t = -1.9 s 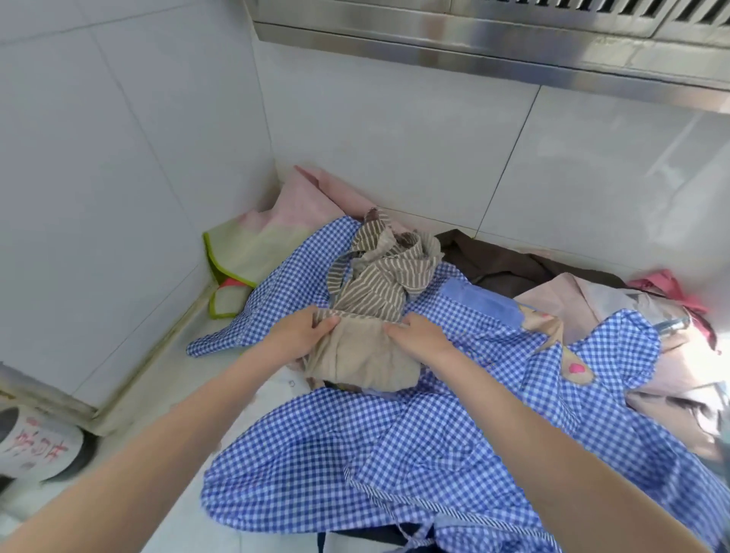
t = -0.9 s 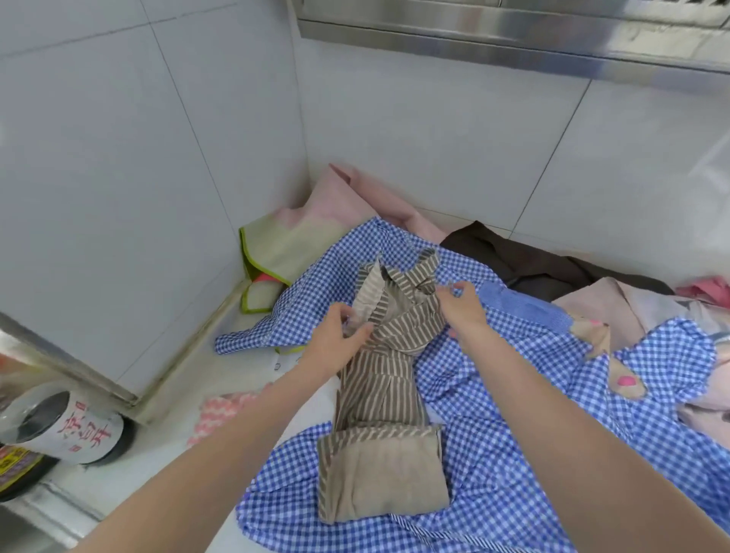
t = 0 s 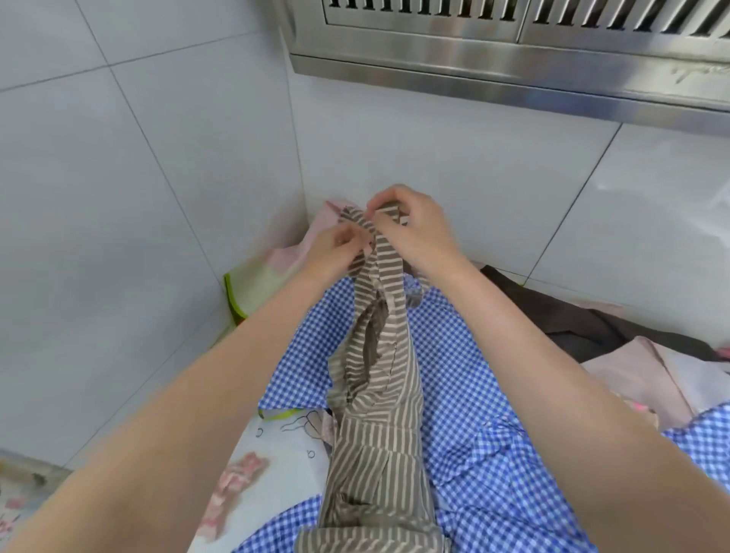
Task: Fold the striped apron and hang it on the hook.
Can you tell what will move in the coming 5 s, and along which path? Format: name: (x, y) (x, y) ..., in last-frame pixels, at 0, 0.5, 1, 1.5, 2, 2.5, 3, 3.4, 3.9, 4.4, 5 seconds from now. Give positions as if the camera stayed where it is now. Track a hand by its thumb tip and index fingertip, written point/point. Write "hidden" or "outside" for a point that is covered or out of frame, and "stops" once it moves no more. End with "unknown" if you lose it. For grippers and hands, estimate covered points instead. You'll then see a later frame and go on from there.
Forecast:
brown and white striped apron: (378, 416) (378, 416) (369, 410) (373, 414) (373, 420) (369, 418) (370, 428) (364, 440) (367, 443) (368, 435) (372, 419)
left hand: (370, 236)/(375, 241) (380, 343)/(363, 326) (342, 354)/(326, 366) (358, 328)/(352, 324) (359, 410)/(362, 390) (347, 412)/(361, 390) (361, 475)/(369, 441) (345, 500)/(352, 498) outside/(347, 512) (345, 494)/(344, 463) (379, 458)/(371, 434)
right hand: (374, 217)/(364, 211) (350, 220)/(335, 216) (399, 301)/(396, 302) (389, 318)/(388, 327) (405, 312)/(405, 331) (378, 398)/(383, 387) (368, 445)/(379, 450) (367, 534)/(378, 510) outside/(395, 523) (408, 537)/(405, 494) (388, 466)/(392, 457)

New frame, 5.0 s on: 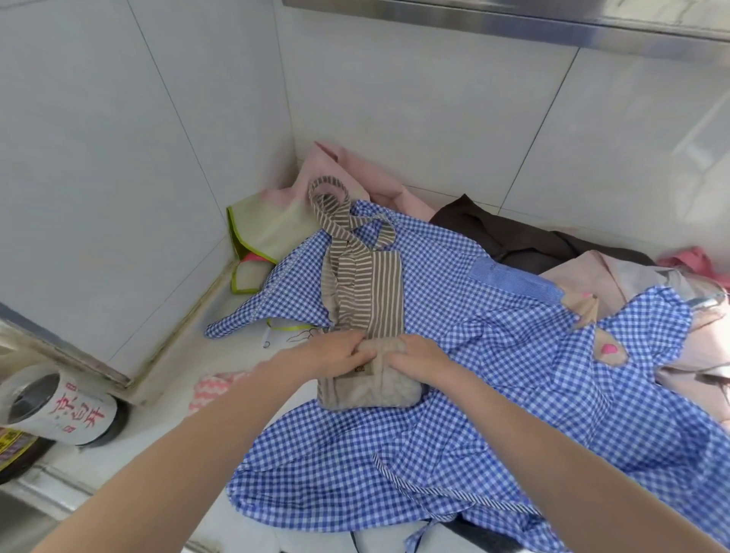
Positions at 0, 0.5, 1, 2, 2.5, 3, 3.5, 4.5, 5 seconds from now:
brown and white striped apron: (367, 325) (366, 322) (354, 299) (369, 386) (370, 384) (382, 385) (383, 374) (390, 382) (389, 378)
left hand: (374, 352)/(367, 340) (363, 342)/(351, 324) (324, 300)/(333, 318) (340, 348)/(341, 361) (364, 368)/(361, 367) (369, 434)/(374, 353) (368, 419)/(376, 346) (369, 418)/(375, 362) (364, 427)/(365, 370)
right hand: (382, 358)/(385, 355) (379, 393)/(362, 331) (370, 344)/(361, 325) (369, 401)/(357, 375) (375, 422)/(387, 370) (375, 386)/(390, 360) (369, 316)/(372, 296) (399, 369)/(388, 384) (403, 450)/(414, 442)

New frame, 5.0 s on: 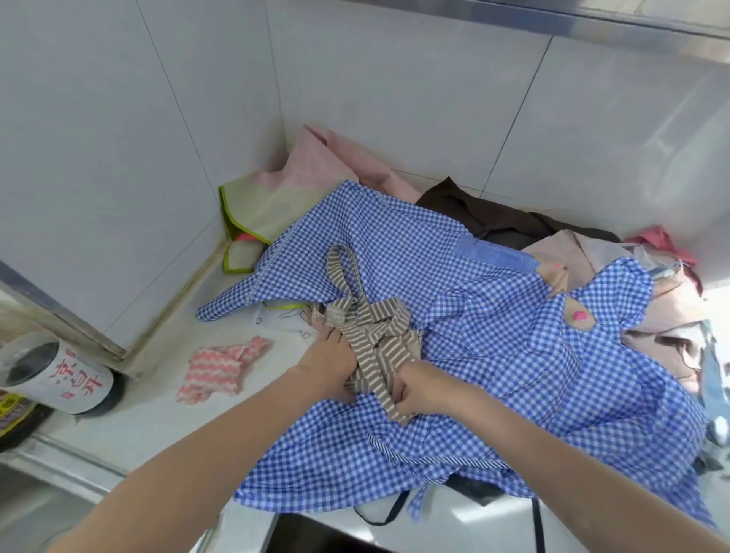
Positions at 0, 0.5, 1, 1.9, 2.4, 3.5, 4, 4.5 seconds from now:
brown and white striped apron: (379, 348) (387, 305) (380, 272) (359, 284) (373, 254) (414, 270) (399, 272) (383, 260)
left hand: (356, 393)/(356, 343) (373, 317)/(353, 309) (371, 270)/(346, 264) (350, 272)/(340, 270) (348, 221)/(354, 225) (398, 248)/(412, 181) (388, 232)/(375, 221) (389, 200)/(388, 190)
right hand: (393, 411)/(403, 406) (391, 324)/(391, 317) (399, 283)/(396, 268) (414, 221)/(413, 218) (411, 220)/(397, 192) (410, 226)/(405, 208) (412, 177)/(423, 187) (379, 259)/(367, 241)

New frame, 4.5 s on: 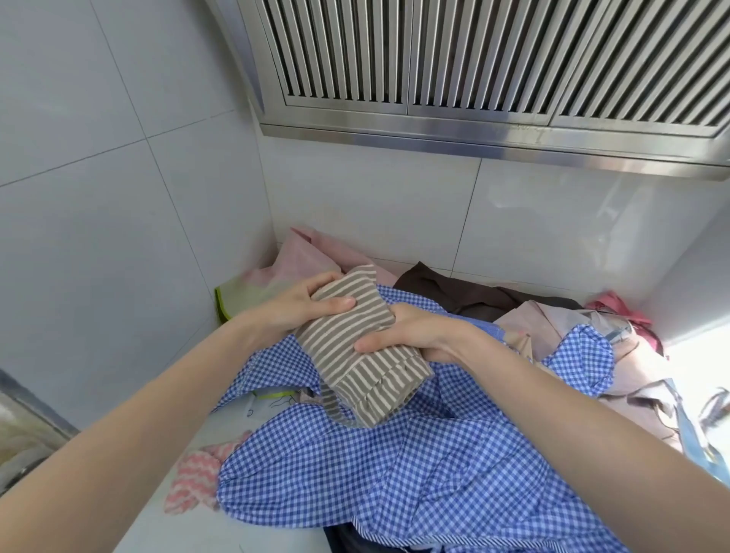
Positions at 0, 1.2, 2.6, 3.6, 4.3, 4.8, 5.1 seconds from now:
brown and white striped apron: (359, 351) (354, 382) (351, 208) (358, 249) (361, 216) (395, 279) (379, 310)
left hand: (358, 302)/(359, 290) (358, 346)/(356, 320) (309, 173)/(332, 181) (327, 217)/(311, 223) (336, 189)/(309, 190) (378, 245)/(368, 224) (363, 264)/(370, 250)
right hand: (355, 351)/(345, 333) (400, 308)/(392, 309) (419, 267)/(423, 272) (419, 217)/(415, 208) (432, 184)/(428, 170) (445, 178)/(417, 194) (445, 217)/(448, 234)

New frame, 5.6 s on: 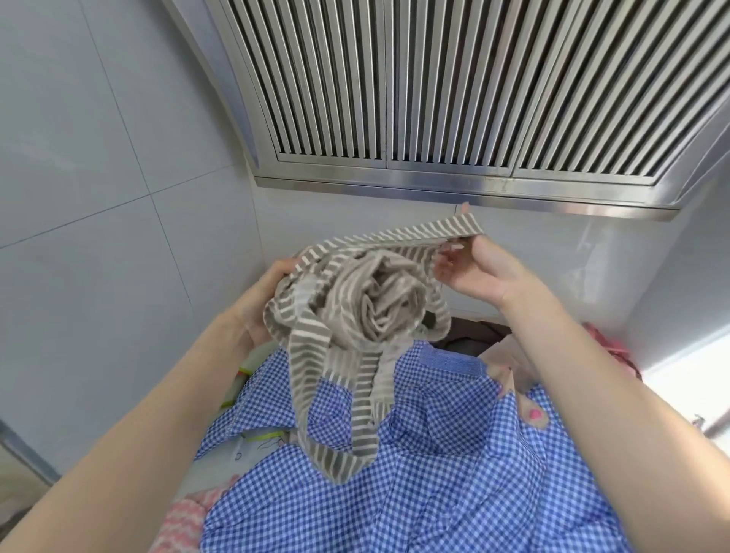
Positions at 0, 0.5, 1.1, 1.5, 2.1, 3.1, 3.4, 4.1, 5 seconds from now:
brown and white striped apron: (359, 302) (344, 277) (340, 265) (395, 272) (362, 280) (395, 341) (403, 367) (388, 388) (386, 393)
left hand: (331, 281)/(334, 278) (288, 258)/(318, 268) (288, 243)/(313, 248) (361, 257)/(375, 265) (326, 286)/(350, 286) (394, 298)/(384, 295) (377, 297)/(366, 302) (345, 370)/(355, 367) (348, 372)/(369, 359)
right hand: (450, 210)/(447, 234) (433, 230)/(397, 238) (377, 297)/(379, 325) (436, 280)/(434, 270) (383, 280)/(364, 235) (387, 313)/(383, 305) (385, 319)/(382, 313) (361, 362)/(363, 352) (355, 360)/(368, 342)

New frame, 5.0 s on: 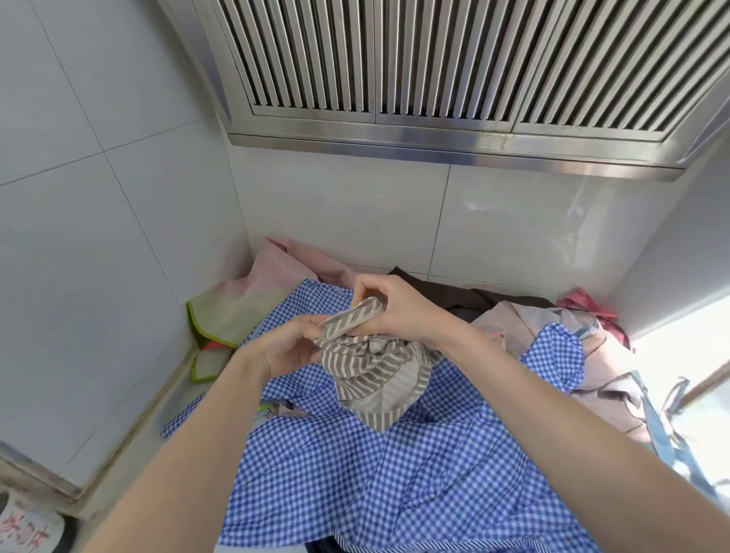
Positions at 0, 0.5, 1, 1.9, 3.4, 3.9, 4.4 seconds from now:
brown and white striped apron: (376, 367) (382, 357) (370, 340) (359, 336) (380, 329) (379, 318) (385, 329)
left hand: (336, 346)/(359, 332) (358, 333)/(369, 342) (334, 327)/(343, 327) (336, 314)/(349, 315) (368, 301)/(355, 292) (351, 284)/(364, 287) (370, 300)/(373, 285)
right hand: (344, 335)/(357, 315) (356, 311)/(376, 300) (354, 303)/(379, 293) (349, 328)/(352, 297) (411, 272)/(422, 294) (420, 254)/(422, 280) (407, 277)/(398, 295)

